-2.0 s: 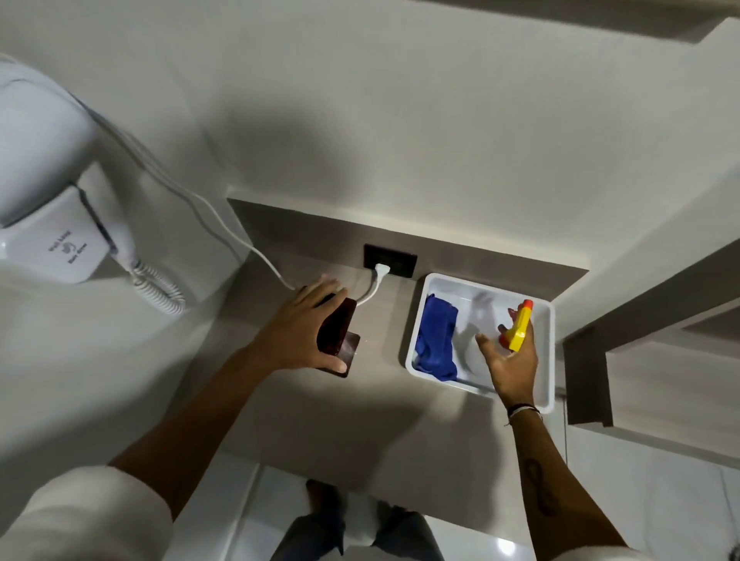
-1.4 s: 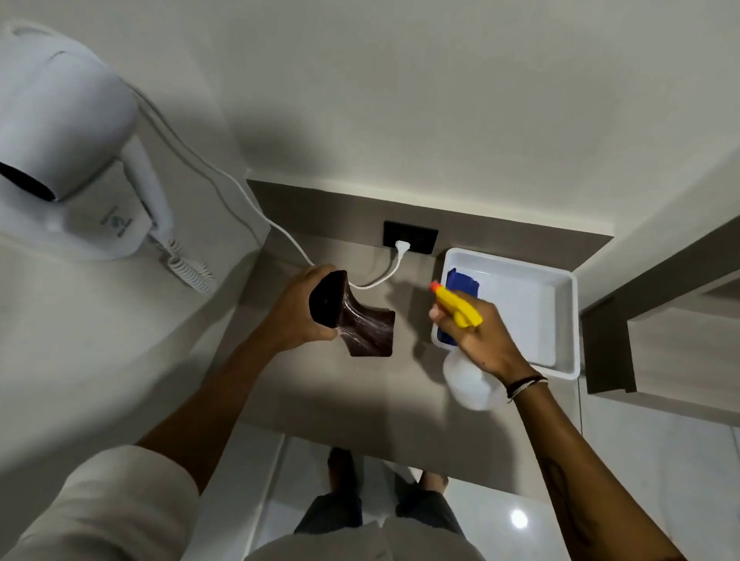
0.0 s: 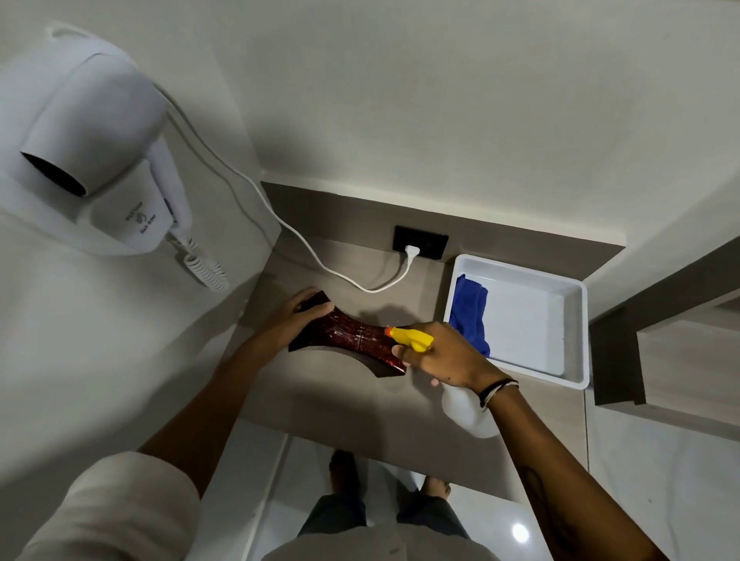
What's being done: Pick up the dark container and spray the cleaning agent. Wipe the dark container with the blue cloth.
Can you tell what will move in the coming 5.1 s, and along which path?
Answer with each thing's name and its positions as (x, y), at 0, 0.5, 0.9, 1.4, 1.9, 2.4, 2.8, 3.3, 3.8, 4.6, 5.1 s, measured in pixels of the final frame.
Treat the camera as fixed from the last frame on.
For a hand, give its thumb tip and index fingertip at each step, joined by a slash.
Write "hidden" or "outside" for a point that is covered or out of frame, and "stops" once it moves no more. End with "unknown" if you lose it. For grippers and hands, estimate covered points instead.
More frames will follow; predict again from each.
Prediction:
dark red flared container: (347, 334) (357, 333) (356, 342) (352, 324) (363, 331) (350, 333) (363, 334) (385, 327) (394, 318) (398, 314) (376, 316)
white spray bottle with yellow trigger: (453, 385) (442, 377) (463, 385) (432, 373) (460, 377) (436, 376) (477, 373) (538, 303) (527, 309) stops
left hand: (336, 307)/(325, 289) (335, 355)/(331, 289) (343, 322)/(331, 299) (341, 339)/(335, 289) (331, 352)/(323, 294) (342, 299)/(323, 320) (347, 297)/(326, 316) (388, 321)/(364, 295) (395, 349)/(388, 281) (400, 352)/(397, 282) (367, 341)/(364, 279)
right hand: (393, 345)/(396, 341) (381, 341)/(392, 350) (407, 344)/(421, 357) (373, 331)/(381, 344) (409, 338)/(424, 353) (376, 339)/(391, 349) (421, 349)/(440, 358) (533, 266)/(541, 266) (524, 282)/(544, 278) (447, 327)/(465, 285) (467, 296)/(459, 280)

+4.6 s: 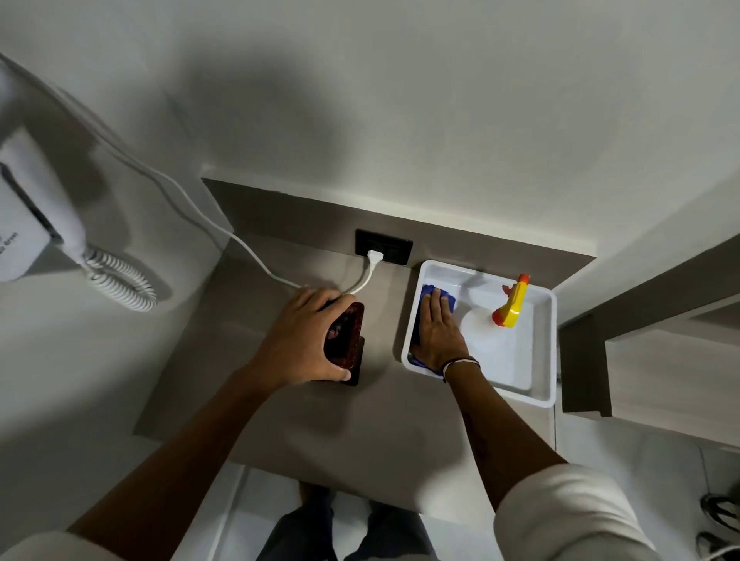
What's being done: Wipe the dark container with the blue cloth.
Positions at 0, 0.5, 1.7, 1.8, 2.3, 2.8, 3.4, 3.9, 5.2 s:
dark red flared container: (346, 340) (320, 343) (278, 343) (310, 349) (296, 353) (305, 357) (301, 351) (335, 351) (305, 367)
blue cloth: (427, 324) (422, 319) (302, 348) (273, 352) (364, 384) (367, 377) (332, 364) (298, 353) (367, 374)
left hand: (351, 378)/(350, 297) (313, 368)/(311, 295) (278, 377)/(256, 309) (279, 377)/(260, 314) (269, 358)/(242, 324) (290, 403)/(259, 327) (290, 377)/(269, 321) (295, 374)/(273, 324) (266, 337)/(258, 313)
right hand: (410, 341)/(430, 294) (431, 310)/(423, 291) (320, 381)/(306, 325) (287, 388)/(274, 331) (366, 372)/(371, 331) (372, 364)/(369, 330) (343, 377)/(344, 321) (308, 391)/(301, 329) (371, 365)/(371, 335)

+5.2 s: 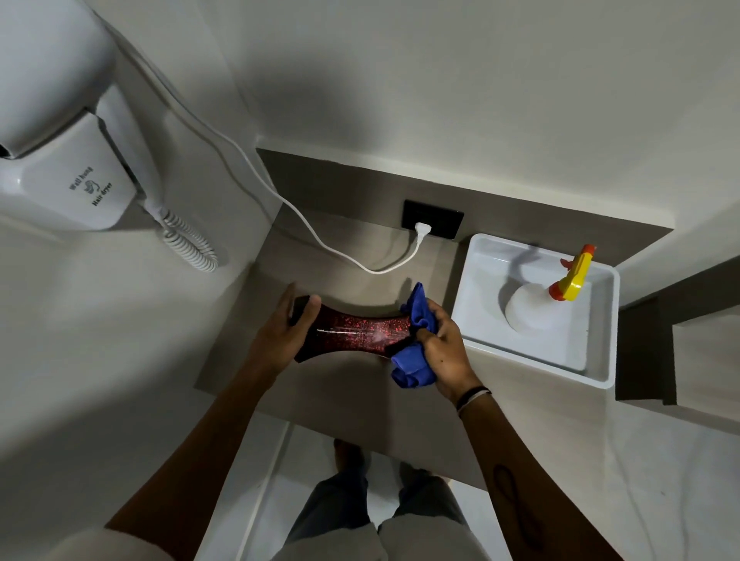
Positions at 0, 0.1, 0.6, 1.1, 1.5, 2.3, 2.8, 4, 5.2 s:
dark red flared container: (355, 332) (359, 327) (365, 328) (362, 329) (349, 327) (364, 326) (361, 317) (356, 314) (372, 299)
blue cloth: (415, 342) (418, 337) (413, 330) (403, 314) (379, 317) (426, 368) (418, 348) (396, 303) (463, 317)
left hand: (322, 298)/(311, 278) (341, 330)/(312, 282) (344, 352)/(318, 285) (343, 357)/(318, 293) (338, 358)/(315, 301) (346, 331)/(332, 302) (334, 344)/(304, 280) (341, 343)/(316, 281) (394, 337)/(378, 258)
right hand: (419, 334)/(418, 305) (421, 329)/(417, 301) (421, 336)/(431, 287) (408, 359)/(399, 314) (394, 365)/(381, 318) (429, 350)/(428, 312) (419, 340)/(423, 302) (405, 348)/(395, 305) (477, 320)/(482, 275)

